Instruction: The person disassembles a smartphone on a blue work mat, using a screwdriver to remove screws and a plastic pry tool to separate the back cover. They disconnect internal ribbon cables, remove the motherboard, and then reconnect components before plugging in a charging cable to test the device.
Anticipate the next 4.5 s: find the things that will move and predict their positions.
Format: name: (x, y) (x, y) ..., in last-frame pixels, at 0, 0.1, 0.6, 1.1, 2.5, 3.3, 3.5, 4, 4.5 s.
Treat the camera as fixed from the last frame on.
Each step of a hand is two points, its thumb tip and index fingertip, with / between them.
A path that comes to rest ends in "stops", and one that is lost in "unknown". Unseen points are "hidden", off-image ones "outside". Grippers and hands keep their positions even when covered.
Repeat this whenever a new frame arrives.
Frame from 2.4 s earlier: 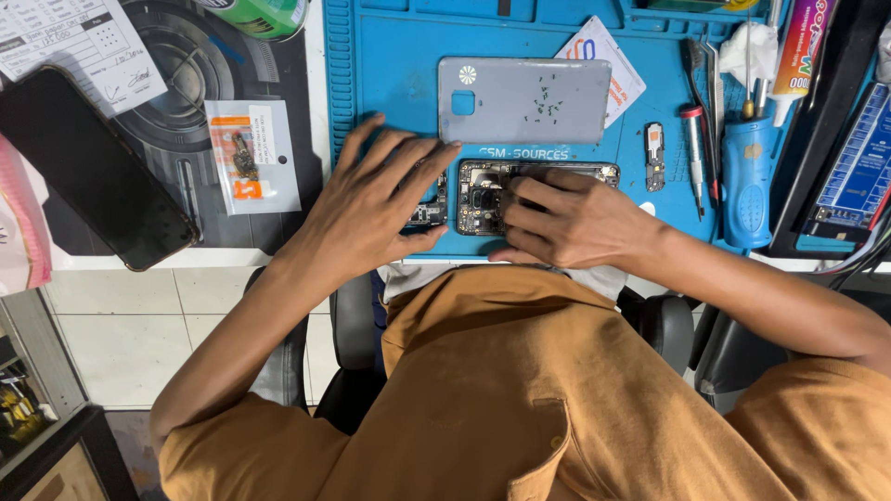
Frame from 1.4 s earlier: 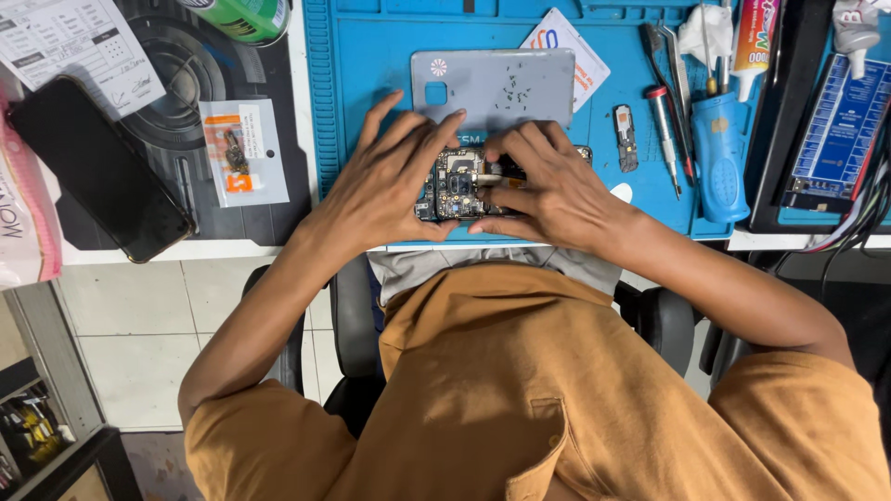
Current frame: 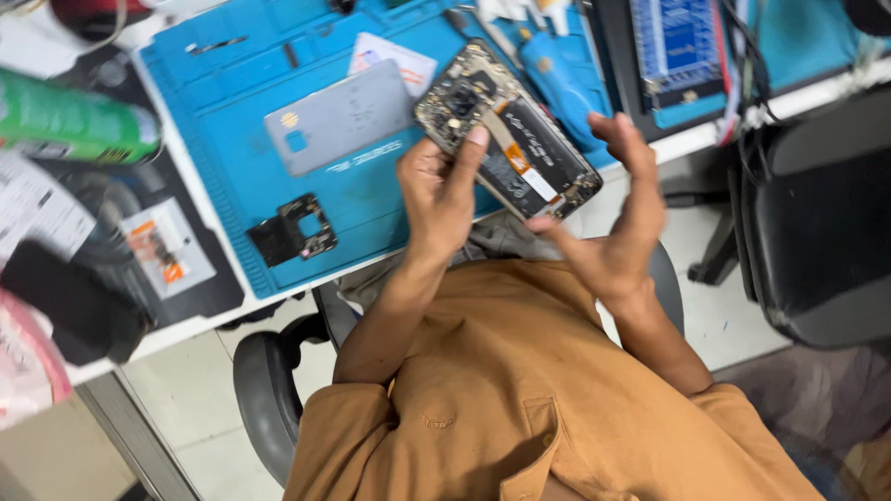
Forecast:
opened smartphone with exposed battery: (508, 135) (505, 137) (489, 117) (547, 98) (509, 75) (468, 78) (451, 85) (423, 76) (420, 82)
white charging cable: hidden hidden (761, 50) (761, 50) (728, 118) hidden hidden hidden hidden
left hand: (478, 134)/(485, 139) (470, 127)/(477, 122) (456, 98)/(491, 56) (534, 95)/(562, 15) (533, 118)/outside (522, 115)/(485, 18) (506, 120)/(470, 37) (499, 121)/(456, 41) (507, 120)/(454, 38)
right hand: (529, 222)/(626, 134) (651, 170)/(689, 146) (623, 131)/(639, 111) (628, 119)/(635, 114) (620, 221)/(621, 218) (567, 190)/(588, 175) (545, 184)/(568, 171) (521, 180)/(550, 168) (516, 185)/(546, 172)

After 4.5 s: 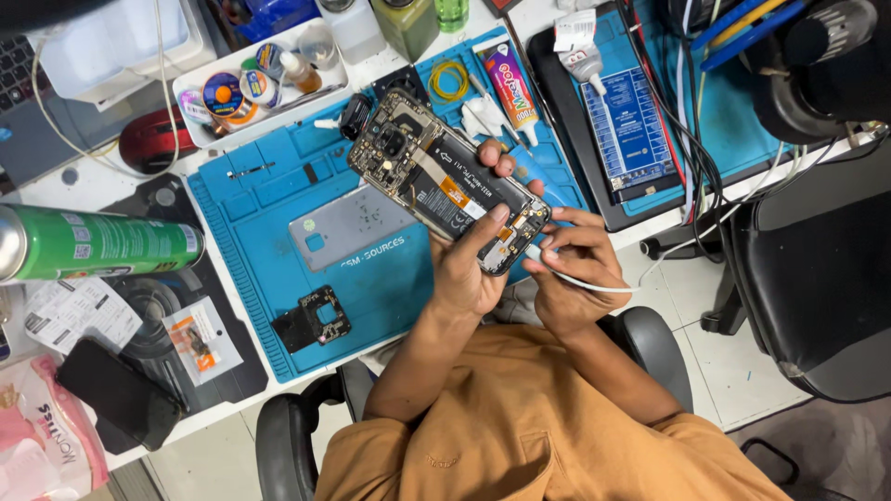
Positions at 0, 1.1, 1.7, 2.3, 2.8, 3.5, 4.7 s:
opened smartphone with exposed battery: (448, 181) (417, 179) (421, 181) (428, 185) (434, 188) stops
white charging cable: hidden (441, 326) (444, 281) (453, 306) (440, 302) (432, 290) (434, 298)
left hand: (511, 214)/(477, 154) (392, 198)/(441, 149) (402, 199)/(456, 159) (401, 207)/(456, 146) (427, 178)/(421, 164) (432, 174)/(423, 162) (439, 170)/(426, 156)
right hand: (519, 263)/(544, 256) (497, 272)/(514, 260) (486, 267)/(491, 254) (497, 259)/(491, 251) (497, 253)/(491, 244) (495, 257)/(492, 252) (500, 264)/(494, 255)

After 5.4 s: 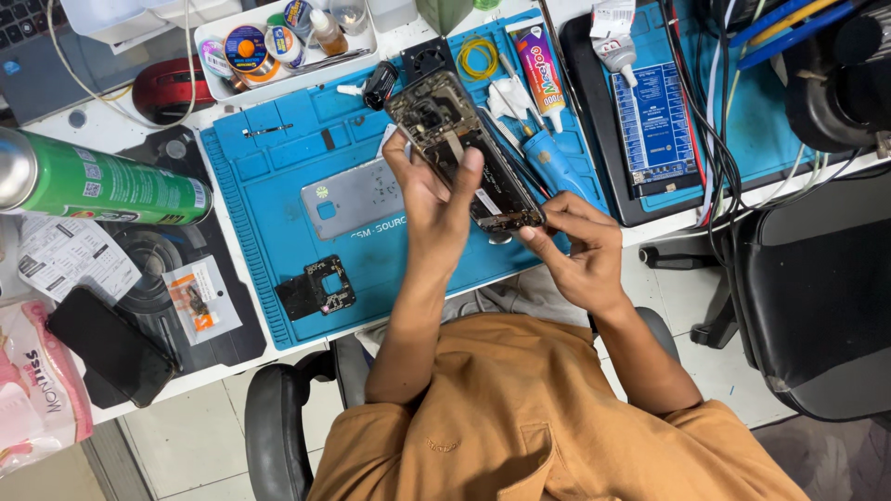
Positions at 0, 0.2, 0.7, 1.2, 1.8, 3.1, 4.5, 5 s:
opened smartphone with exposed battery: (465, 153) (472, 154) (476, 146) (475, 143) (470, 146) (468, 150) (444, 156) (442, 168)
white charging cable: (689, 237) (685, 240) (665, 251) (653, 263) (647, 263) (645, 265) (654, 247) (496, 246)
left hand: (479, 151)/(429, 113) (509, 175)/(432, 107) (457, 182)/(493, 111) (425, 166)/(497, 110) (421, 175)/(493, 114) (422, 183)/(489, 115) (457, 157)/(420, 122) (446, 150)/(433, 136)
right hand: (523, 232)/(523, 218) (530, 224)/(534, 209) (519, 246)/(529, 218) (510, 247)/(532, 243) (505, 246)/(525, 235) (509, 244)/(522, 234) (511, 238)/(505, 246) (504, 238)/(504, 246)

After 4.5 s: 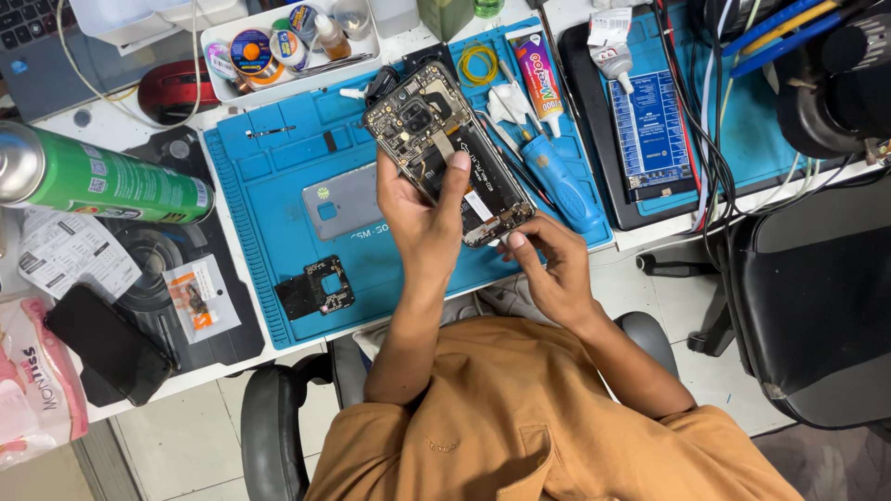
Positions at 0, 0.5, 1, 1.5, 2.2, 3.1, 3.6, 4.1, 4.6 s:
white charging cable: (654, 246) (499, 244) (499, 243) (499, 240) (500, 239) (499, 239) (499, 239) (512, 227) (513, 228)
left hand: (463, 153)/(428, 118) (452, 146)/(439, 132) (453, 141)/(438, 129) (442, 138)/(439, 126) (445, 143)/(440, 131) (448, 142)/(437, 130) (441, 143)/(437, 128) (432, 143)/(430, 126) (433, 146)/(433, 126)
right hand: (514, 236)/(507, 244) (506, 236)/(506, 245) (506, 236)/(504, 243) (511, 231)/(507, 238) (513, 229)/(509, 238) (509, 231)/(507, 238) (511, 228)/(507, 237) (503, 233)/(506, 221) (502, 234)/(506, 223)

